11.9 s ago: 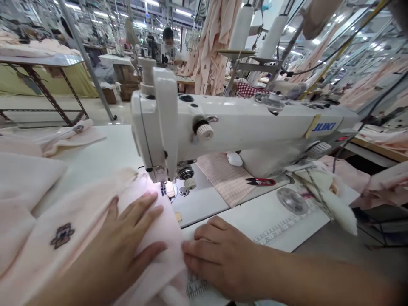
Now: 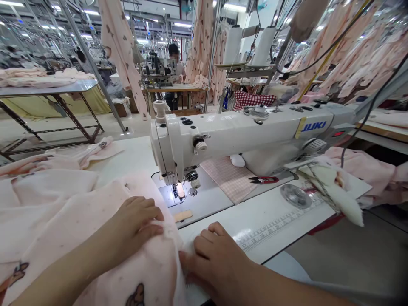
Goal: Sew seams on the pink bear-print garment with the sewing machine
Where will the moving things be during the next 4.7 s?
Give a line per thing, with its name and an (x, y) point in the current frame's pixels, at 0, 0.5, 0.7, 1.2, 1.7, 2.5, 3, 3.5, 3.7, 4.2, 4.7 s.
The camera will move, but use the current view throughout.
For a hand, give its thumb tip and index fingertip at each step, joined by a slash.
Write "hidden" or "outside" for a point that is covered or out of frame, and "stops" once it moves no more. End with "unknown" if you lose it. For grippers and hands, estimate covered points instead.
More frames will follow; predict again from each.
pink bear-print garment: (89, 229) (83, 235) (80, 240) (79, 242) (96, 216) (107, 203) (95, 225) (80, 233) (81, 234) (97, 228) (105, 225)
left hand: (163, 226)/(163, 228) (164, 216)/(164, 224) (164, 215)/(165, 222) (170, 244)/(175, 223) (174, 211)/(179, 197) (164, 187)/(163, 193) unknown
right hand: (188, 272)/(181, 256) (185, 280)/(176, 266) (183, 276)/(179, 279) (192, 269)/(183, 267) (191, 233)/(184, 231) (183, 209)/(178, 203) (105, 248)/(101, 232) (192, 247)/(185, 240) (176, 275)/(172, 248) (197, 223)/(189, 221) (198, 210)/(193, 210)

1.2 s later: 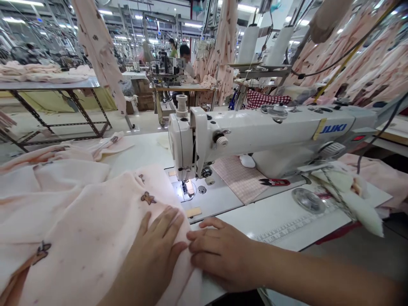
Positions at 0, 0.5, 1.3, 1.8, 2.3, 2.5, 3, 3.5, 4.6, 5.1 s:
pink bear-print garment: (96, 229) (111, 206) (120, 195) (109, 215) (97, 221) (98, 222) (113, 218) (121, 215) (113, 204) (122, 199)
left hand: (180, 240)/(185, 219) (185, 207)/(189, 194) (174, 183)/(172, 189) unknown
right hand: (204, 265)/(194, 263) (202, 230)/(195, 227) (193, 206)/(188, 200) (118, 238)/(114, 222) (204, 244)/(197, 236) (187, 270)/(182, 244) (208, 221)/(199, 218) (209, 208)/(203, 208) (202, 182)/(199, 184) (197, 181)/(199, 182)

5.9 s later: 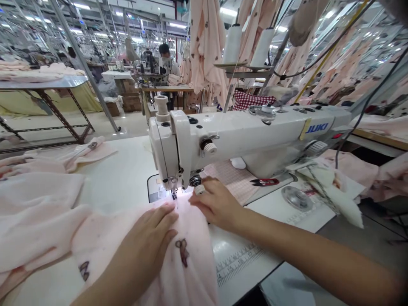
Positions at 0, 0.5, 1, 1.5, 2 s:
pink bear-print garment: (99, 238) (96, 241) (101, 234) (106, 220) (93, 227)
left hand: (173, 228)/(180, 215) (170, 232)/(179, 219) (175, 227)/(180, 210) (174, 210)/(171, 196) (173, 207)/(169, 194)
right hand: (193, 202)/(188, 202) (202, 265)/(186, 239) (194, 241)/(187, 204) (190, 216)/(191, 203) (187, 211)/(190, 200)

